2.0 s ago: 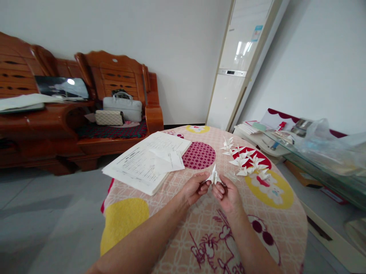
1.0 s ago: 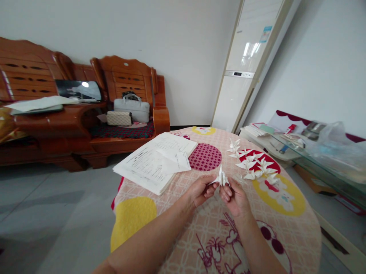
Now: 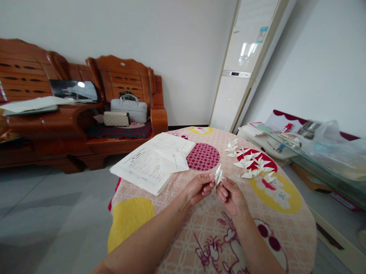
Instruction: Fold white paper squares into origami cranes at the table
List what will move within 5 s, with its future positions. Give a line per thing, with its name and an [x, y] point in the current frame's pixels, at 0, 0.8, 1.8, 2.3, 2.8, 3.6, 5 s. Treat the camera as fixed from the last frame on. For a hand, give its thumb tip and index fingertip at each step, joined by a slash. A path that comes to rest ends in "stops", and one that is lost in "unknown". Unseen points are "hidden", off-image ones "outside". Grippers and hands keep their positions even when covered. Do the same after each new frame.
right hand: [223, 180]/[223, 187] [222, 179]/[225, 188] [225, 177]/[225, 189] [224, 177]/[225, 190] [223, 178]/[225, 187] [224, 177]/[224, 188] [230, 176]/[231, 188]

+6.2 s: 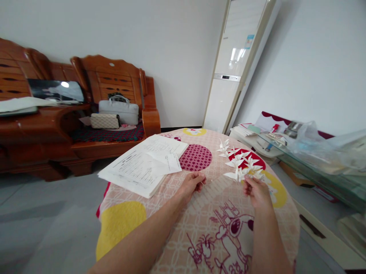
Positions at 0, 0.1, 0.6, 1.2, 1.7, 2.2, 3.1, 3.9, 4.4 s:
white origami crane: [237, 175] [249, 179] [249, 181] stops
white paper square with writing: [172, 163] [172, 163] [172, 163] [172, 163] [174, 165] [183, 166] [210, 197] [214, 194] [212, 191]
left hand: [207, 175]/[204, 182] [207, 176]/[204, 182] [207, 177]/[204, 182] [209, 180]/[205, 185] [176, 173]/[181, 161] [192, 174]/[197, 174] [197, 215]/[211, 191] [205, 199]/[207, 202] [201, 191]/[204, 181]
right hand: [243, 176]/[246, 182] [254, 179]/[257, 185] [254, 180]/[256, 186] [261, 174]/[257, 174] [208, 182]/[210, 190] [209, 177]/[207, 184] [221, 190]/[217, 187] [228, 187]/[227, 188] [222, 196]/[226, 201]

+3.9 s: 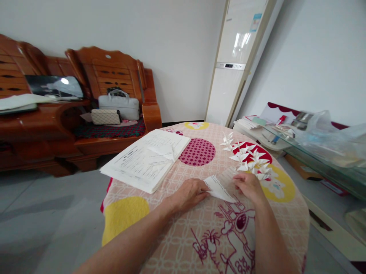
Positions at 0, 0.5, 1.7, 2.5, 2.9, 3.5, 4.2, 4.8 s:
white paper square with writing: [218, 189] [216, 185] [214, 187] [219, 188] [220, 188] [221, 189] [214, 188] [209, 188]
left hand: [209, 194]/[211, 197] [204, 186]/[207, 175] [199, 185]/[201, 174] [205, 191]/[217, 188] [209, 193]/[219, 190] [211, 192]/[219, 190] [197, 190]/[209, 191] [183, 187]/[192, 193]
right hand: [233, 181]/[232, 182] [227, 190]/[230, 195] [226, 191]/[230, 195] [225, 190]/[229, 195] [226, 192]/[227, 193] [236, 201]/[236, 201] [220, 182]/[211, 178] [220, 183]/[211, 178]

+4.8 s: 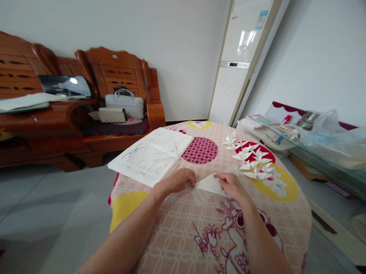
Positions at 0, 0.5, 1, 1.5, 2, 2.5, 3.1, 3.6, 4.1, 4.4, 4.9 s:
white paper square with writing: [211, 185] [212, 185] [211, 185] [217, 184] [217, 187] [219, 184] [215, 187] [215, 185] [212, 186] [211, 184] [211, 183]
left hand: [185, 183]/[194, 190] [201, 181]/[205, 170] [189, 184]/[203, 172] [207, 186]/[209, 171] [200, 184]/[208, 186] [204, 183]/[211, 183] [199, 185]/[207, 187] [203, 185]/[209, 187] [200, 189]/[203, 193] [198, 189]/[200, 191] [201, 182]/[197, 187]
right hand: [221, 181]/[213, 176] [220, 181]/[213, 176] [220, 181]/[214, 176] [226, 177]/[227, 185] [226, 170]/[228, 181] [221, 174]/[221, 178] [226, 181]/[224, 173] unknown

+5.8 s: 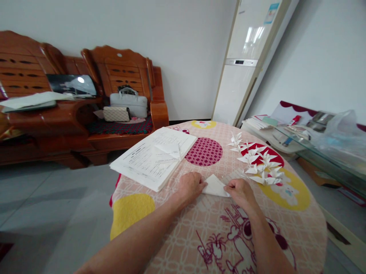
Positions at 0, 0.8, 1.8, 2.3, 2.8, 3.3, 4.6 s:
left hand: [205, 183]/[200, 185] [204, 182]/[200, 184] [209, 185]/[217, 187] [212, 190]/[218, 185] [210, 191]/[218, 187] [211, 192]/[218, 186] [204, 192]/[214, 183]
right hand: [226, 187]/[228, 193] [226, 187]/[228, 192] [226, 187]/[228, 192] [231, 190]/[231, 193] [224, 187]/[222, 190] [228, 196]/[225, 196] [219, 190]/[220, 187]

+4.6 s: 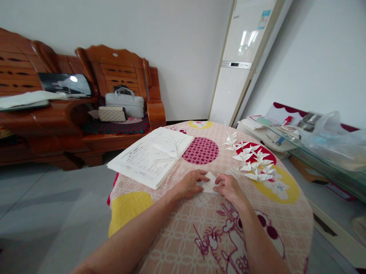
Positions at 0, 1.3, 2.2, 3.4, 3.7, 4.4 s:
left hand: [200, 190]/[210, 181] [201, 184]/[206, 175] [204, 173]/[205, 176] [209, 201]/[222, 184] [202, 191]/[213, 186] [200, 187]/[205, 189]
right hand: [215, 188]/[216, 184] [221, 181]/[221, 179] [224, 173]/[221, 172] [223, 182]/[220, 178] [222, 181]/[220, 180] [224, 191]/[218, 189]

